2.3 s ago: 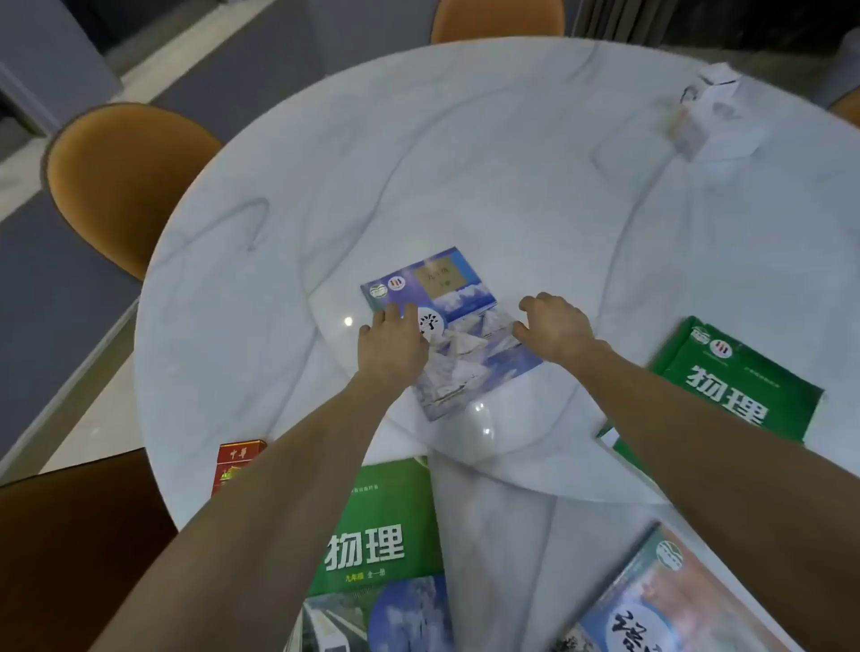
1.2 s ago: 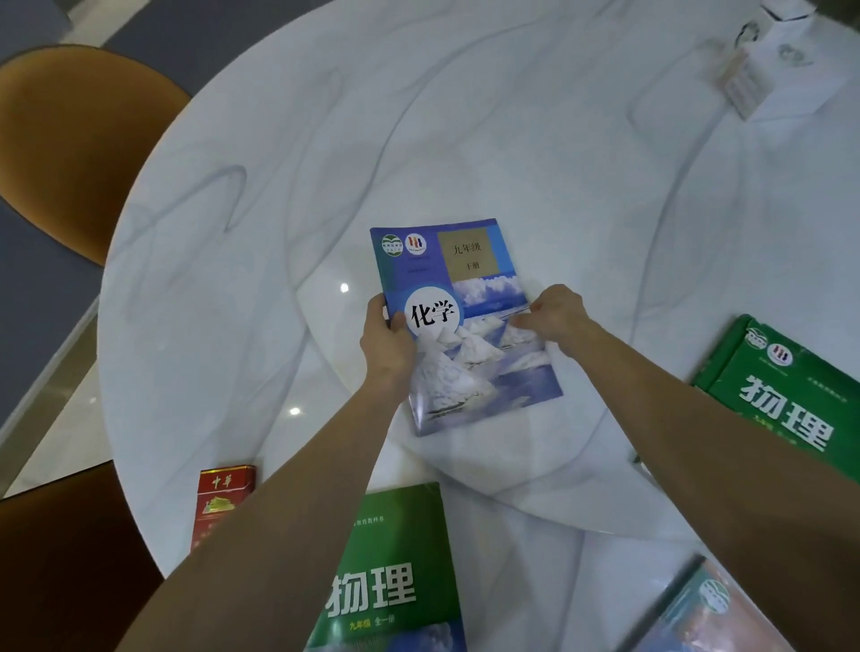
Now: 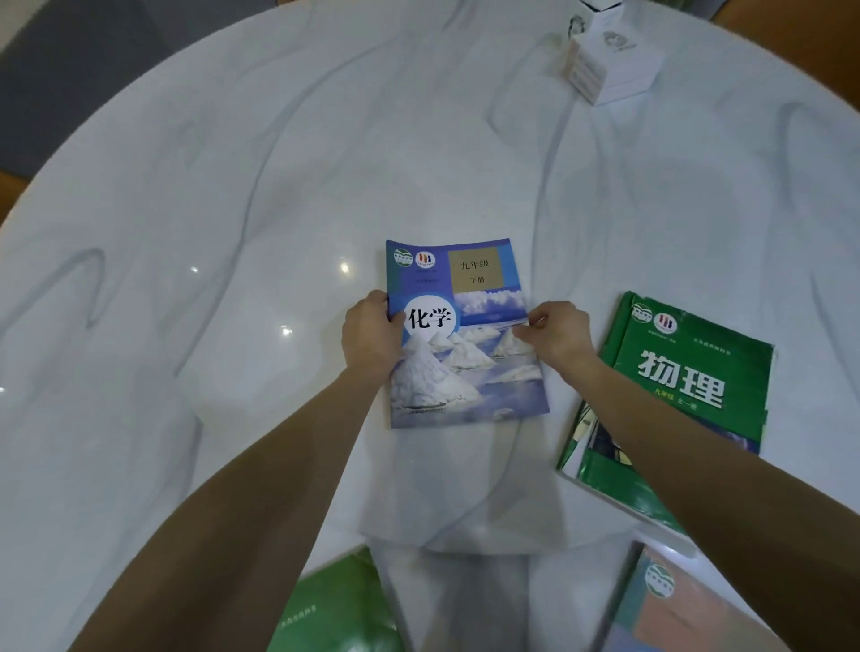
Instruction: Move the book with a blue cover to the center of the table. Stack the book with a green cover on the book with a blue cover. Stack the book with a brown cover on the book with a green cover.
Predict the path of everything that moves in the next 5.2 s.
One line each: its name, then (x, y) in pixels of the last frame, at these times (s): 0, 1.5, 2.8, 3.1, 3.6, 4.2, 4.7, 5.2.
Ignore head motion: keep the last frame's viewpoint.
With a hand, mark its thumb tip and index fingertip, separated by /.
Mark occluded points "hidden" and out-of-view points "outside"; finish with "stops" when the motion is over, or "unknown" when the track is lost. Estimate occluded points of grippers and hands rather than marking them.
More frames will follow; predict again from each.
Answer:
green physics textbook: (669, 411) (682, 422) (492, 306) (466, 324) (457, 327) (458, 329) (459, 340) (459, 340)
left hand: (394, 315)/(388, 308) (634, 387)/(602, 356) (428, 294)/(414, 285) (406, 315)/(400, 307) (397, 330)/(394, 332) (407, 335)/(397, 332) (527, 425)/(521, 394) (654, 614)/(643, 576)
right hand: (518, 324)/(527, 326) (740, 450)/(757, 453) (565, 294)/(556, 287) (532, 314)/(527, 317) (516, 323)/(521, 334) (534, 334)/(539, 332) (622, 439)/(620, 423) outside/(741, 635)

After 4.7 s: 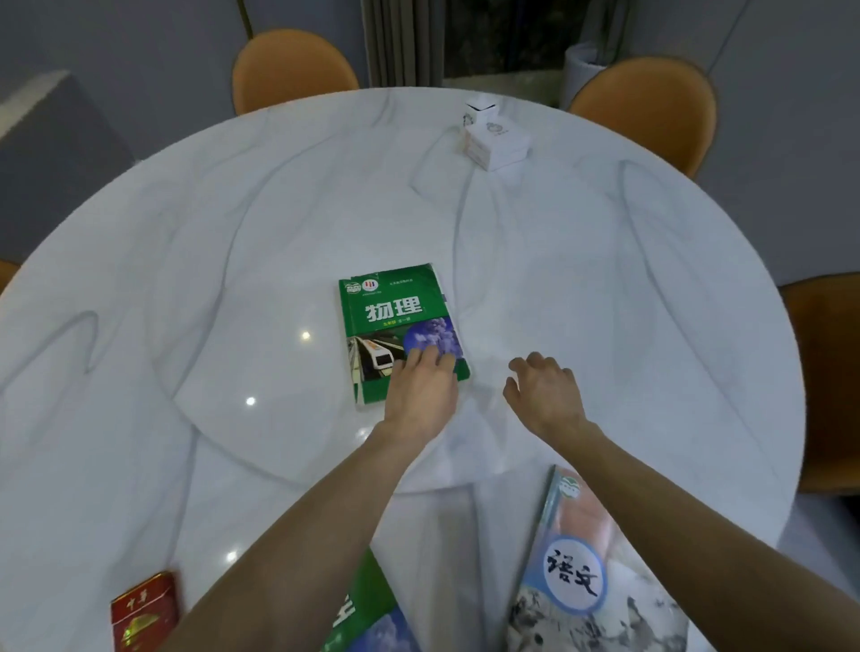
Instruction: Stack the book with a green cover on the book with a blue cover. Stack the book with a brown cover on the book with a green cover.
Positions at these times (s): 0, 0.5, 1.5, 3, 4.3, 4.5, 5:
brown Chinese textbook: (605, 585) (605, 585) (599, 606) (411, 336) (404, 334) stops
left hand: (449, 372)/(445, 356) (548, 482)/(543, 465) (547, 561)/(541, 550) (351, 325)/(348, 324) (346, 329)/(345, 333) (345, 328)/(343, 334) (320, 369)/(317, 368)
right hand: (515, 375)/(517, 369) (615, 506)/(614, 496) (688, 636)/(682, 625) (455, 311)/(451, 308) (447, 314)/(447, 322) (447, 311)/(448, 317) (407, 339)/(412, 341)

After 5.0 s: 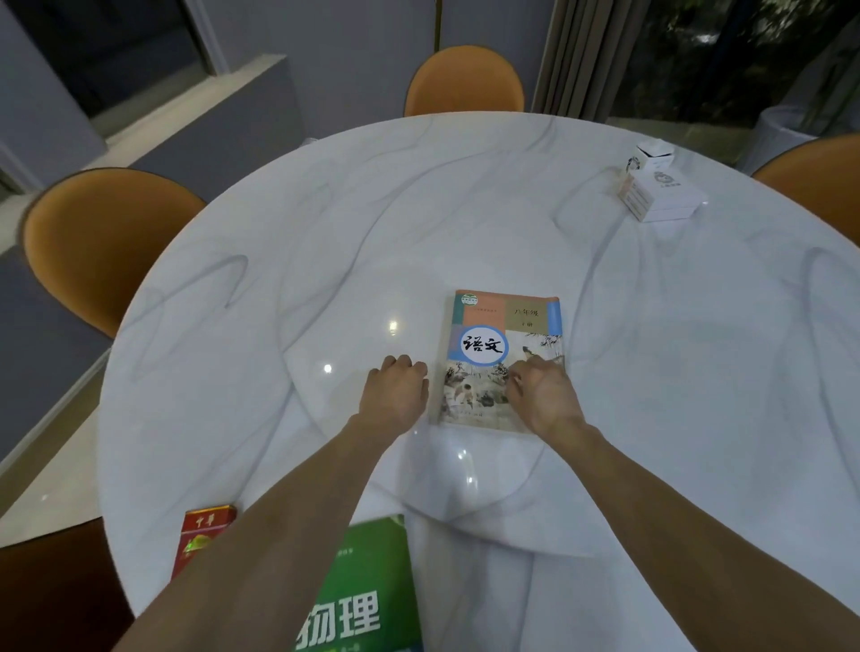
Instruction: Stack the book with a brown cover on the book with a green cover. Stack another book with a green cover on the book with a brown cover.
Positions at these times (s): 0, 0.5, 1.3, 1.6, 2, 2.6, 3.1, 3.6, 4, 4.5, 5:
green physics textbook: (363, 605) (363, 605) outside outside outside (406, 506) (490, 370) (514, 360) stops
left hand: (420, 375)/(416, 372) (307, 494)/(308, 474) outside/(245, 633) outside/(267, 634) outside/(255, 632) (331, 472)/(341, 456) (431, 336)/(433, 328) (460, 334)/(462, 324) (455, 337)/(456, 336) stops
right hand: (515, 375)/(517, 379) (384, 468)/(381, 453) (403, 622)/(415, 608) (404, 629)/(414, 615) (403, 623)/(416, 606) (484, 480)/(486, 470) (556, 363)/(554, 356) (570, 356)/(564, 349) (573, 357)/(563, 355) (571, 353)/(563, 349) (570, 352)/(566, 348)

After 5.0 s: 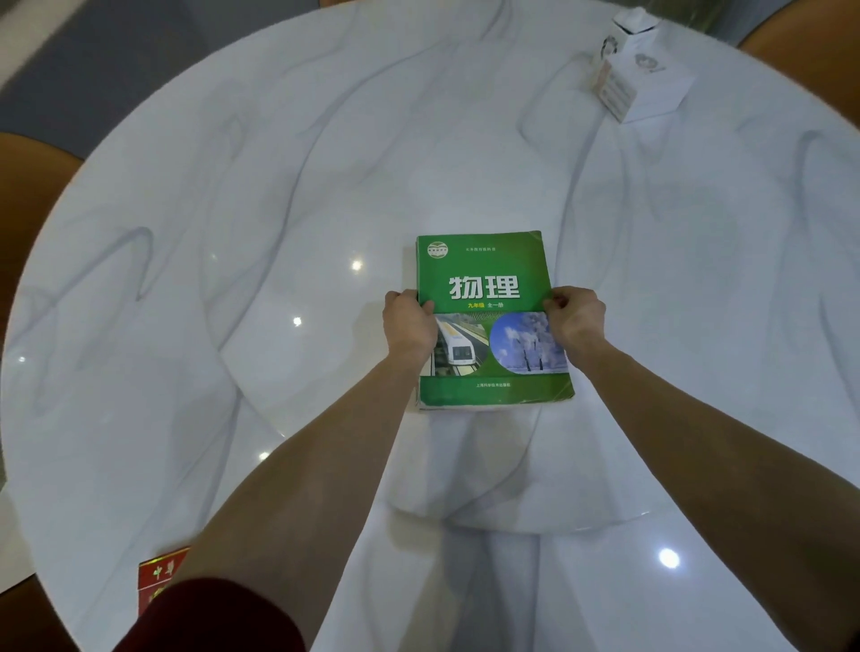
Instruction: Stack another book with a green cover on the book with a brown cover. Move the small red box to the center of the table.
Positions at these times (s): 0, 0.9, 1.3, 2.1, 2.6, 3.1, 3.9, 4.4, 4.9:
small red box: (159, 582) (159, 582) (159, 582) (176, 591) (178, 596) (248, 572) (550, 522) (807, 540) outside
left hand: (425, 302)/(423, 305) (333, 379)/(329, 354) (189, 516)/(178, 469) outside/(145, 564) (195, 646)/(163, 568) (266, 628)/(235, 545) (586, 581)/(564, 491) (840, 598)/(809, 509) outside
right hand: (557, 302)/(551, 297) (436, 356)/(441, 337) (319, 464)/(323, 434) (266, 588)/(269, 568) (223, 612)/(232, 576) (261, 584)/(266, 548) (600, 555)/(592, 518) outside/(851, 545) outside

